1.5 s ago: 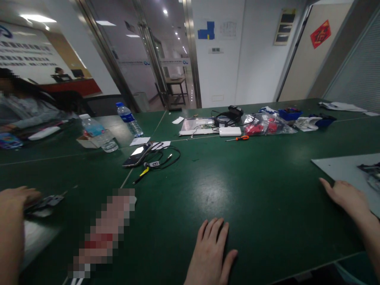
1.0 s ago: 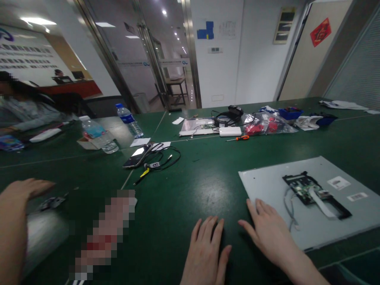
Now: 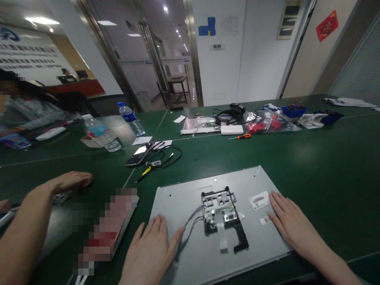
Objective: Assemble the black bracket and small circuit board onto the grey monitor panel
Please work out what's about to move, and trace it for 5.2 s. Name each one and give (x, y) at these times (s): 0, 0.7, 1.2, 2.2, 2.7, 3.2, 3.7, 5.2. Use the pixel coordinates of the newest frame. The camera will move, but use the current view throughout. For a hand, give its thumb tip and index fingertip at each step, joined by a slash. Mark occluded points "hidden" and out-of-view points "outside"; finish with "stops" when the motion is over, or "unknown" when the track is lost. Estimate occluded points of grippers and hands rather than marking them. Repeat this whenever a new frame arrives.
left hand: (181, 230)/(166, 221) (216, 204)/(216, 201) (209, 205)/(212, 206) (220, 231)/(220, 216) (221, 235)/(223, 214) (223, 237)/(225, 213) (221, 228)/(225, 211) (218, 222)/(222, 222)
right hand: (270, 215)/(269, 196) (234, 203)/(230, 198) (222, 222)/(217, 222) (222, 217)/(217, 220) (221, 220)/(216, 223) (223, 235)/(214, 221) (224, 233)/(218, 217) (224, 232)/(217, 211)

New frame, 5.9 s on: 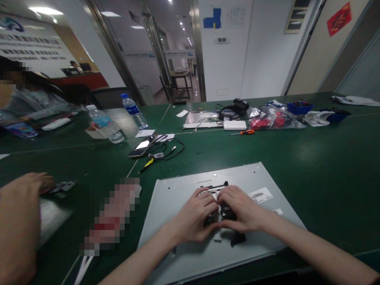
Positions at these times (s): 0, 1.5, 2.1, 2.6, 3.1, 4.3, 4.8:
left hand: (221, 225)/(219, 217) (221, 224)/(221, 214) (221, 225)/(221, 213) (221, 226)/(221, 212) (222, 227)/(223, 208) (223, 227)/(225, 203) (219, 218)/(224, 207)
right hand: (219, 226)/(221, 210) (221, 215)/(217, 211) (221, 219)/(216, 208) (223, 222)/(216, 202) (222, 223)/(212, 195) (223, 220)/(217, 206) (221, 221)/(218, 207)

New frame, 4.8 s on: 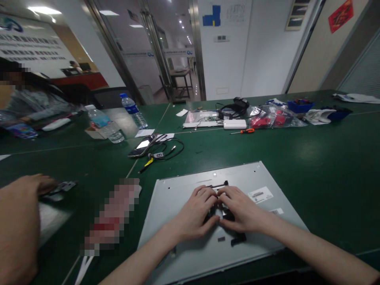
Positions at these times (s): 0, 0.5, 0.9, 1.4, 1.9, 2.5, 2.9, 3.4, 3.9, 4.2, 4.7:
left hand: (219, 218)/(223, 207) (216, 210)/(219, 208) (214, 206)/(217, 210) (212, 205)/(217, 206) (213, 203)/(217, 206) (216, 212)/(218, 211) (220, 224)/(221, 213) stops
right hand: (221, 221)/(218, 207) (222, 222)/(216, 204) (223, 222)/(220, 208) (223, 221)/(218, 212) (223, 223)/(216, 211) (224, 224)/(218, 209) (222, 224)/(217, 208) (223, 221)/(215, 204) (222, 221)/(217, 205) (222, 221)/(216, 203) (222, 224)/(214, 200)

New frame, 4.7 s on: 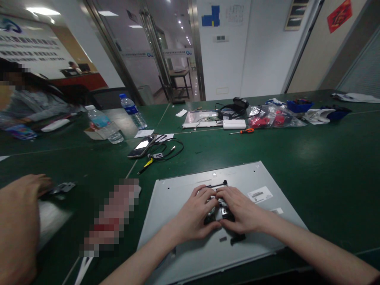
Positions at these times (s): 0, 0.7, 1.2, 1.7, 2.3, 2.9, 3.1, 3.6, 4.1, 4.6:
left hand: (221, 226)/(224, 207) (225, 237)/(226, 205) (225, 233)/(226, 203) (222, 226)/(224, 204) (222, 225)/(221, 210) stops
right hand: (221, 224)/(213, 200) (224, 229)/(213, 195) (223, 218)/(215, 200) (223, 219)/(218, 207) (222, 220)/(218, 210) stops

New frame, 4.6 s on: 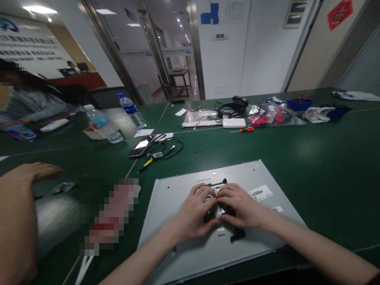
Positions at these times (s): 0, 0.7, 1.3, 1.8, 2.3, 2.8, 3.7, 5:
left hand: (221, 222)/(222, 206) (221, 222)/(223, 204) (221, 221)/(222, 209) (222, 222)/(221, 216) (222, 219)/(220, 219) (221, 220)/(220, 218) (221, 223)/(219, 214) (218, 214)/(219, 217)

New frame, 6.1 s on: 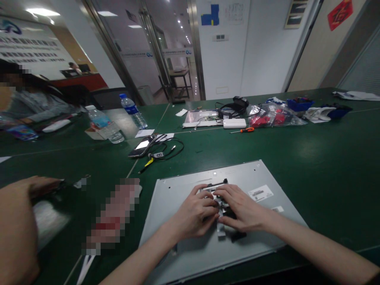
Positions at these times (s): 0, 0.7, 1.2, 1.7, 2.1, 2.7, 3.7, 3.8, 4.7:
left hand: (219, 214)/(220, 218) (219, 212)/(221, 216) (219, 212)/(223, 215) (218, 212)/(219, 214) (217, 213)/(217, 215) (222, 221)/(219, 212) (221, 222)/(221, 209) (220, 223)/(220, 210) (221, 224)/(217, 214)
right hand: (220, 222)/(212, 198) (221, 218)/(211, 197) (221, 219)/(211, 197) (222, 221)/(211, 198) (222, 224)/(211, 197) (221, 222)/(216, 205) (222, 220)/(217, 208) stops

